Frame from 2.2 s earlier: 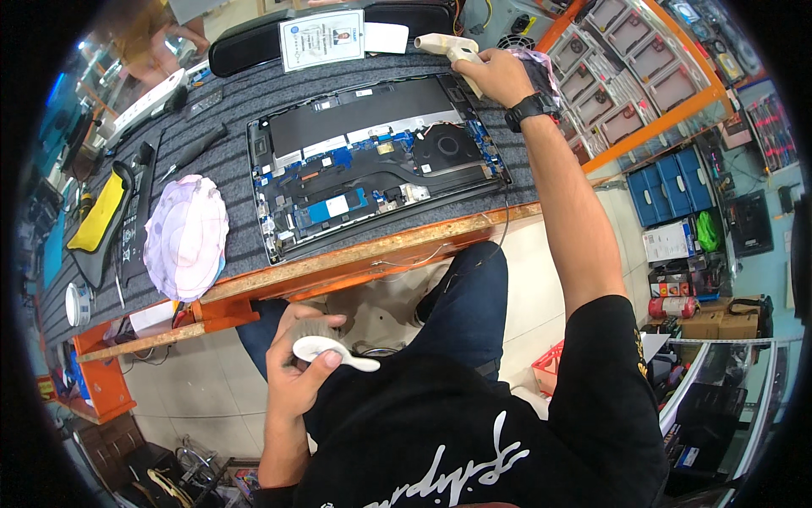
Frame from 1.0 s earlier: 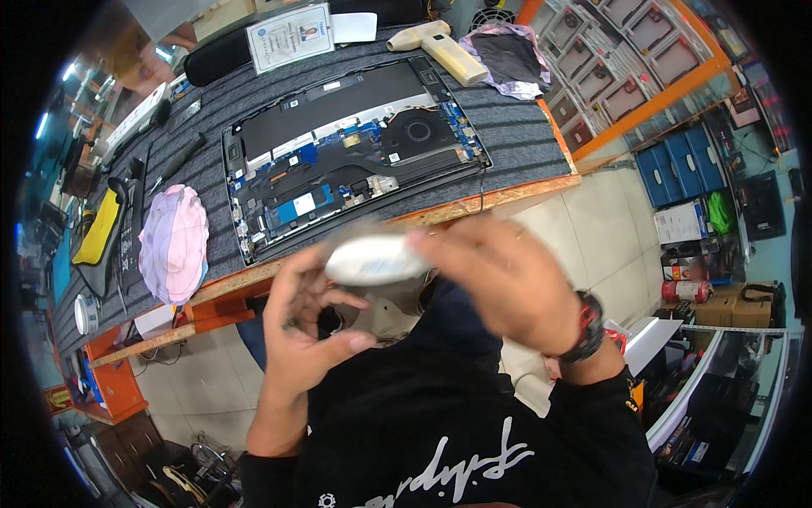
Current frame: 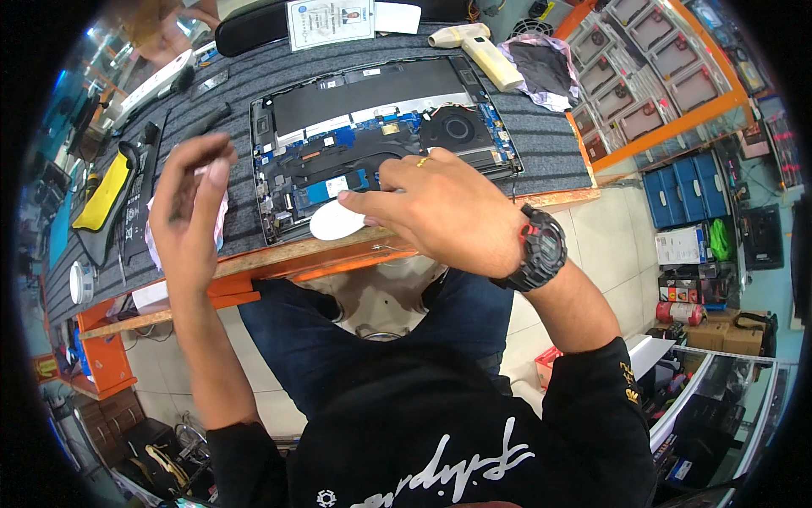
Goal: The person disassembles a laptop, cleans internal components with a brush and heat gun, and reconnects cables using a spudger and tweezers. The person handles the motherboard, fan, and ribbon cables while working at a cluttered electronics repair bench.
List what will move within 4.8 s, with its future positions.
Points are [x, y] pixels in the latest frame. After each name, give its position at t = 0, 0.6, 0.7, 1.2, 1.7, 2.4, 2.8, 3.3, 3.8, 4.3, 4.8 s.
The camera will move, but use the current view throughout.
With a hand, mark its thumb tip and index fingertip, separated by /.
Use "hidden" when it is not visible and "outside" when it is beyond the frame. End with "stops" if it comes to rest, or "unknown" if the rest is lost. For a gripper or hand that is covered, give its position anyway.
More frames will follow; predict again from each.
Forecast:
white cleaning brush: [345, 218] [540, 129] stops
opened laptop: [378, 140] [377, 142] [376, 141] [367, 150] [352, 161] [354, 167] [355, 168] [348, 163] [355, 153] stops
left hand: [220, 167]/[222, 142] [293, 93]/[283, 78] [286, 96]/[278, 82] [280, 97]/[272, 90] [276, 107]/[266, 93] [276, 114]/[263, 95] [279, 115]/[264, 95] [274, 105]/[267, 79] [270, 138]/[282, 104] [295, 143]/[295, 117] [287, 126]/[290, 106]
right hand: [394, 212]/[368, 195] [554, 144]/[557, 127] [555, 143]/[560, 123] [526, 206]/[514, 157] [485, 173]/[457, 148] [493, 211]/[463, 186] [483, 213]/[457, 184] [415, 148]/[394, 124] [424, 148]/[404, 139] [452, 144]/[426, 114] [541, 171]/[535, 167]

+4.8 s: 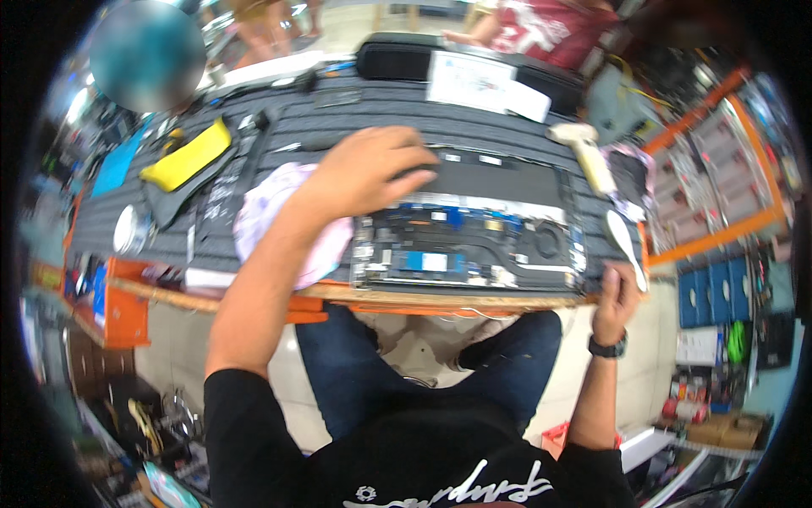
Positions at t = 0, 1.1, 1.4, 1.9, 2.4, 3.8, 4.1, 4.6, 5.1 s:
left hand: [424, 181]/[430, 163] [322, 237]/[321, 232] [316, 302]/[317, 289] [305, 403]/[315, 388] [532, 303]/[489, 309] [662, 277]/[644, 284] [643, 272]/[630, 279] [709, 321]/[702, 331] [722, 333]/[715, 341]
right hand: [611, 273]/[607, 268] [583, 252]/[583, 255] [580, 250]/[580, 253] [582, 250]/[581, 255] [593, 285]/[588, 290] [659, 432]/[655, 436] [724, 368]/[724, 372] [751, 297]/[753, 307] [751, 290]/[754, 299]

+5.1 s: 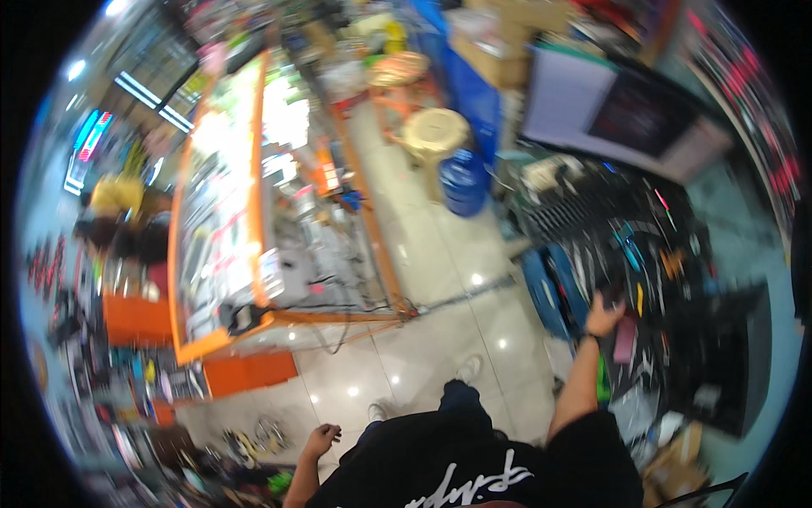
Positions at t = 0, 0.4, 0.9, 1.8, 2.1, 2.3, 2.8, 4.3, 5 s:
black smartphone: [610, 287] [450, 347] [227, 464] [156, 427] [152, 403] [148, 395] [151, 382] [158, 348] [158, 348]
left hand: [338, 427]/[340, 432] [347, 424]/[354, 423] [245, 466]/[252, 458] [167, 434]/[170, 430] [159, 410]/[163, 406] [152, 400]/[156, 397] [153, 386]/[155, 383] [156, 350]/[155, 345] [249, 434]/[248, 424]
right hand: [597, 292]/[623, 298] [468, 366]/[479, 332] [258, 466]/[229, 443] [166, 423]/[164, 414] [160, 397]/[164, 396] [158, 392]/[160, 389] [158, 380]/[160, 377] [161, 345]/[161, 338] [189, 391]/[195, 389]

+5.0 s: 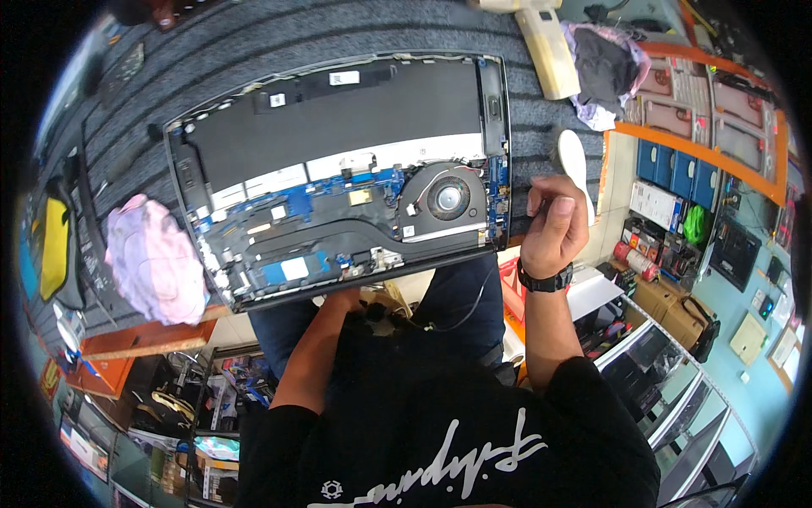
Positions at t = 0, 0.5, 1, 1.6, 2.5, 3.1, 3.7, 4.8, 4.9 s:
left hand: [372, 284]/[359, 258] [373, 260]/[363, 231] [238, 352]/[226, 336] [144, 128]/[135, 107] [299, 304]/[298, 236] [258, 308]/[226, 229] [276, 307]/[255, 240] [350, 279]/[352, 221] [351, 280]/[355, 223]
right hand: [567, 202]/[539, 181] [562, 173]/[547, 145] [561, 126]/[551, 101] [558, 169]/[550, 134] [400, 136]/[399, 117] [426, 204]/[407, 180] [420, 166]/[400, 155] [641, 170]/[642, 155] [602, 158]/[607, 148]

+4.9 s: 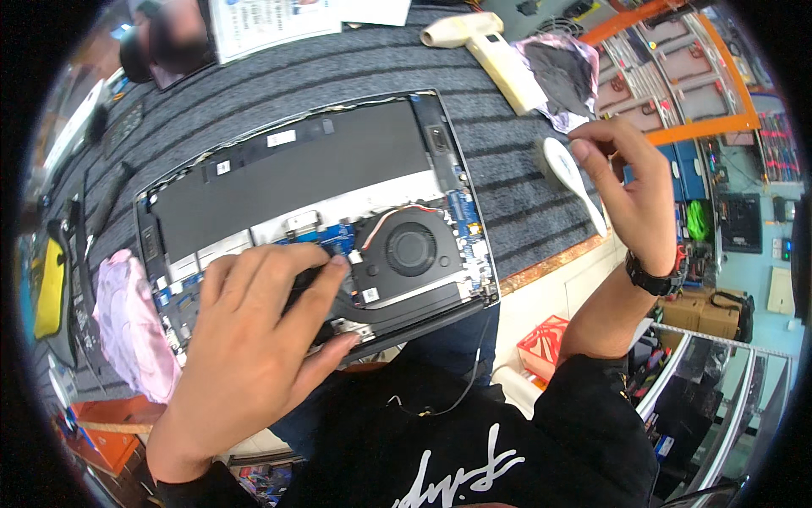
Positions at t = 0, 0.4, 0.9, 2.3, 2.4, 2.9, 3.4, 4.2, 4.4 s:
black smartphone: [175, 42] [175, 42] [175, 42] [180, 16] [188, 9] [164, 22] stops
left hand: [339, 346]/[331, 274] [257, 320]/[243, 247] [87, 213]/[79, 187] [126, 22]/[140, 10] [129, 20]/[143, 9] [58, 193]/[60, 171] [126, 308]/[109, 289] [83, 327]/[82, 335] [78, 358]/[78, 371]
right hand: [580, 142]/[581, 133] [348, 65]/[351, 52] unknown

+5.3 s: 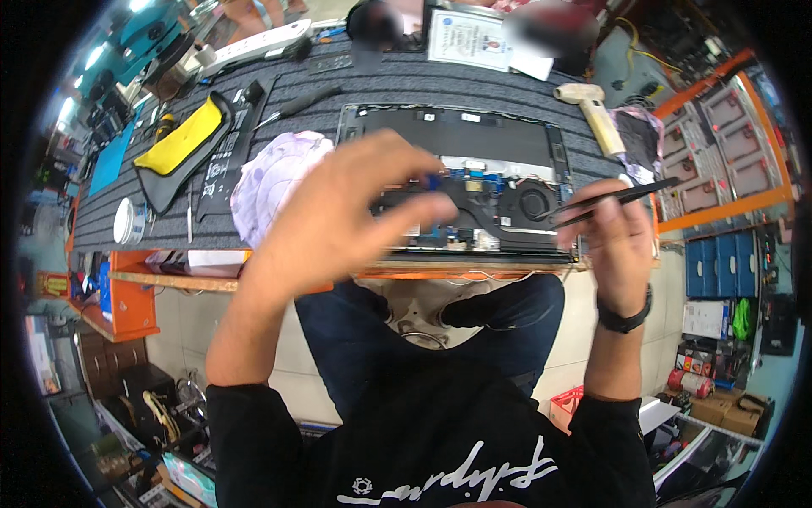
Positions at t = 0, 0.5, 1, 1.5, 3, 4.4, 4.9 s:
pink and lilac round cloth: [278, 184] [289, 200] [208, 179] [95, 223] hidden hidden hidden
black spudger: [613, 197] [636, 152] [665, 156] hidden [573, 121] [532, 230] [531, 230]
left hand: [428, 205]/[424, 170] [288, 181]/[285, 145] [198, 166]/[189, 144] [86, 232]/[88, 227] [472, 241]/[484, 199] [452, 222]/[468, 197] [455, 221]/[469, 196]
right hand: [601, 201]/[577, 188] [633, 149]/[617, 137] [665, 159]/[650, 140] [664, 162]/[651, 142] [568, 134]/[552, 130] [534, 210]/[513, 191] [534, 209]/[514, 192]

